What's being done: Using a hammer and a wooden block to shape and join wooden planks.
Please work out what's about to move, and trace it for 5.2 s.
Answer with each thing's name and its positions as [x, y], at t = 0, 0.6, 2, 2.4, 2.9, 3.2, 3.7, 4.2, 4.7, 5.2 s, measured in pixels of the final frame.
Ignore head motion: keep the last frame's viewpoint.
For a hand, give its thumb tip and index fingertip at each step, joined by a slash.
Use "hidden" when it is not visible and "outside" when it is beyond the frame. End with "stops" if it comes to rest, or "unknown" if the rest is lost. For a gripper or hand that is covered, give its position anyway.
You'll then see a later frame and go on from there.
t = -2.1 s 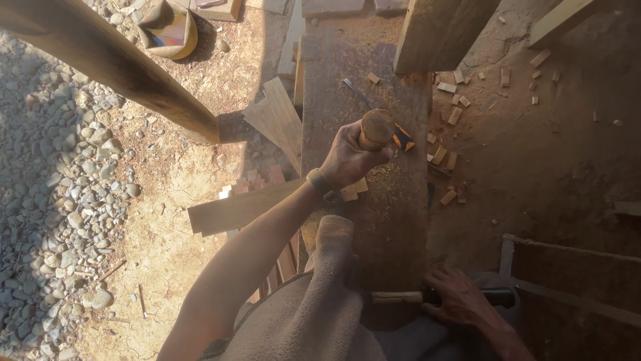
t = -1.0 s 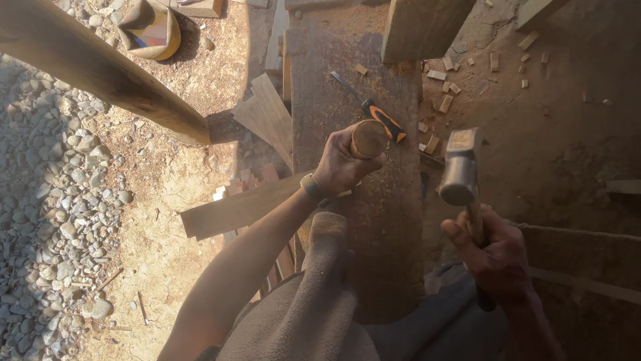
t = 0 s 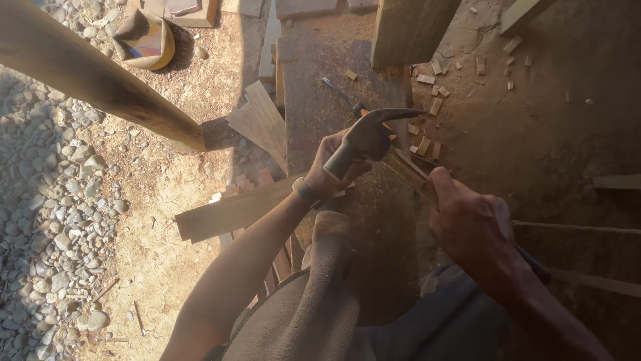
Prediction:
claw hammer: [413, 172] [433, 163] [388, 173] [426, 216] [445, 243] [444, 247] [440, 248] [431, 158] [422, 156] [416, 181]
wooden-handled chisel: hidden hidden hidden [348, 110] [391, 139] [391, 141] [391, 148] [366, 111] [362, 137] [354, 107]
left hand: [372, 169]/[372, 154] [382, 162]/[380, 150] [336, 171]/[333, 170] [383, 112]/[370, 129] [412, 156]/[399, 152] [408, 160]/[398, 151] [401, 168]/[404, 147] [396, 151]/[389, 129] [388, 151]/[378, 145] [387, 142]/[423, 128]
right hand: [436, 202]/[439, 191] [464, 179]/[462, 176] [434, 198]/[421, 177] [434, 241]/[436, 238] [439, 265]/[446, 269] [436, 271]/[444, 271] [432, 270]/[439, 274] [452, 199]/[455, 177] [456, 188]/[459, 167] [444, 205]/[448, 196]

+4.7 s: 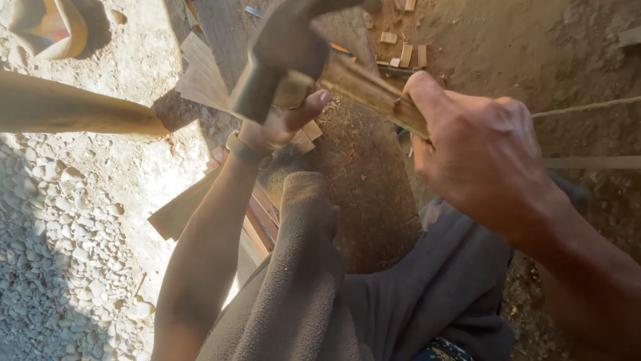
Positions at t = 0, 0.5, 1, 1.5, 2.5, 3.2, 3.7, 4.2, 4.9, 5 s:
claw hammer: [371, 92] [373, 125] [426, 154] [423, 155] [423, 149] [418, 143] [409, 133] [375, 117] [372, 139] [409, 103]
wooden-handled chisel: [289, 92] [277, 52] [293, 33] [282, 37] [283, 54] [313, 99] [297, 100] [296, 103] [295, 108] [295, 109]
left hand: [326, 99]/[314, 95] [335, 82]/[370, 49] [332, 47]/[322, 57] [320, 45]/[314, 57] [323, 65]/[311, 76] [343, 106]/[330, 106] [319, 94]/[336, 82] [325, 104]/[319, 106] [331, 126]/[324, 126] [322, 113]/[318, 119]
right hand: [422, 120]/[418, 92] [414, 144]/[415, 133] [435, 183]/[442, 180] [433, 184]/[443, 184] [431, 178]/[442, 176] [422, 172]/[434, 167] [417, 164]/[425, 154] [423, 138]/[416, 103] [437, 157]/[420, 135] [454, 139]/[449, 138]

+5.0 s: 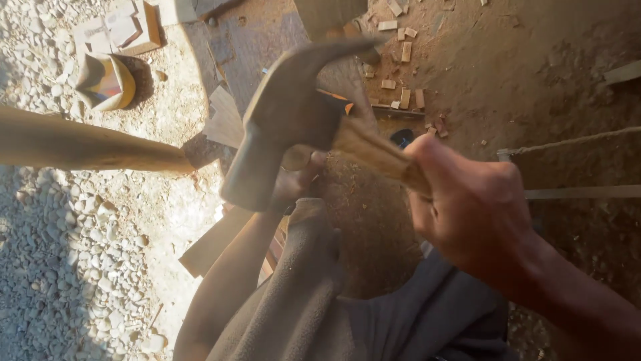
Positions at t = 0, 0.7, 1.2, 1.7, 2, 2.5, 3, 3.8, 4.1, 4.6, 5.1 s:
claw hammer: [379, 153] [440, 251] [445, 266] [466, 258] [468, 265] [469, 263] [467, 262] [456, 236] [452, 206] [418, 211] [396, 224]
wooden-handled chisel: [297, 159] [219, 173] [210, 194] [205, 207] [254, 159] [347, 128] [350, 128] [357, 154] [352, 161] [339, 170] [335, 186]
long notched wooden plank: [225, 234] [225, 234] [249, 235] [251, 207] [258, 215] stops
left hand: [320, 163]/[316, 167] [264, 161]/[250, 153] [234, 265]/[227, 257] [222, 215]/[216, 202] [297, 162]/[277, 168] [378, 142]/[364, 150] [380, 144]/[366, 150] [383, 167]/[371, 168] [377, 175]/[368, 174] [369, 190]/[361, 177] [367, 201]/[358, 187]
right hand: [416, 180]/[409, 178] [438, 277]/[452, 277] [450, 292]/[463, 302] [458, 282]/[472, 285] [460, 286]/[472, 284] [463, 287]/[474, 294] [461, 286]/[472, 294] [449, 270]/[465, 282] [444, 235]/[454, 234] [436, 239]/[442, 227] [429, 244]/[424, 227]

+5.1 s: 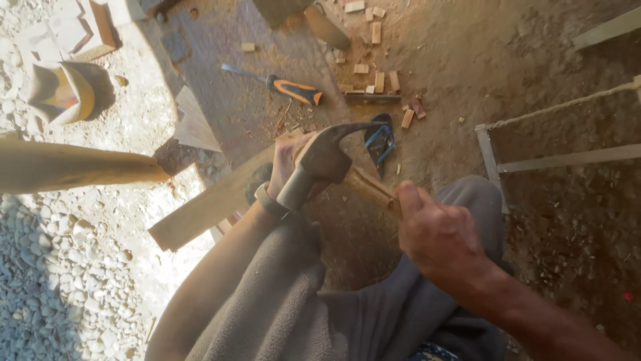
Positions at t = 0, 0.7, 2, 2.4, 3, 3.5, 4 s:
claw hammer: [373, 191] [405, 177] [391, 178] [438, 176] [455, 185] [443, 140] [468, 155]
wooden-handled chisel: [301, 155] [316, 122] [301, 149] [299, 90] [381, 83] [381, 91] [346, 101]
left hand: [337, 168]/[327, 154] [345, 141]/[332, 138] [336, 166]/[324, 158] [347, 78]/[325, 93] [401, 107]/[391, 75] [392, 106]/[388, 84] [366, 125]/[362, 104]
right hand: [408, 209]/[402, 191] [416, 207]/[422, 189] [410, 197]/[411, 187] [438, 200]/[449, 198] [441, 211]/[452, 218] [445, 170]/[452, 170] [454, 183]/[463, 187]

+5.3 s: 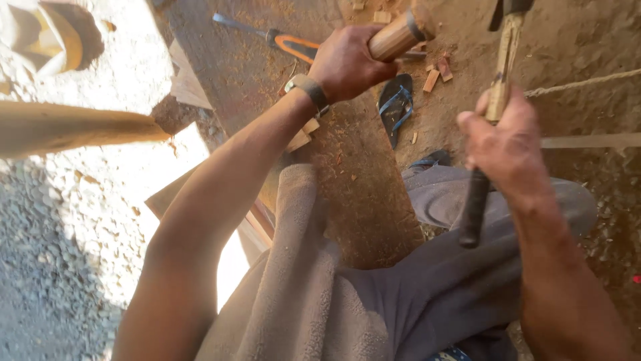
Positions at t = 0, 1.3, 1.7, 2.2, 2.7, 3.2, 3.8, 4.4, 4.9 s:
claw hammer: [500, 85] [576, 112] [489, 108] [487, 133] [490, 149] [547, 131] [542, 117] [502, 171] [470, 181]
wooden-handled chisel: [396, 37] [389, 43] [384, 47] [318, 74] [400, 61] [393, 64] [404, 60] [294, 100] [329, 106]
left hand: [392, 69]/[391, 51] [391, 71]/[385, 47] [383, 75]/[384, 52] [352, 98]/[344, 88] [394, 86]/[394, 70] [391, 90]/[384, 68] [396, 86]/[398, 61] [330, 123]/[315, 121] [343, 133]/[338, 115]
right hand: [463, 123]/[474, 117] [520, 139]/[538, 140] [468, 140]/[481, 139] [462, 165]/[476, 171] [461, 183]/[475, 184] [498, 162]/[514, 165] [514, 128]/[525, 133] [463, 207]/[479, 208] [440, 213]/[454, 214]

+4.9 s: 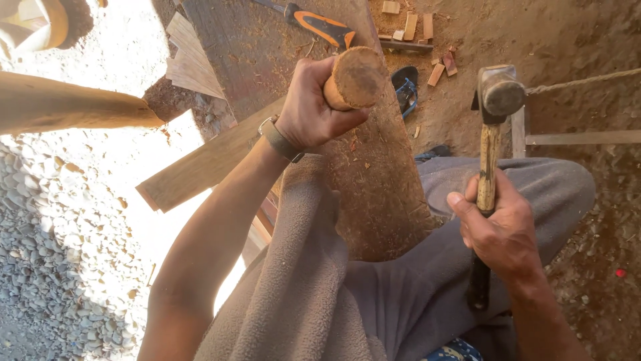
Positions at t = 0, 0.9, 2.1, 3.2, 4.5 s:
claw hammer: [488, 168] [374, 142] [403, 116] [419, 134] [445, 172]
wooden-handled chisel: [354, 80] hidden [326, 96] [243, 41] [340, 65]
left hand: [366, 109]/[363, 91] [361, 74]/[394, 3] [352, 104]/[346, 81] [298, 20]/[287, 23] [357, 93]/[343, 86]
right hand: [454, 200]/[470, 201] [432, 158]/[428, 127] [442, 144]/[439, 128] [438, 165]/[447, 154] [440, 194]/[454, 189]

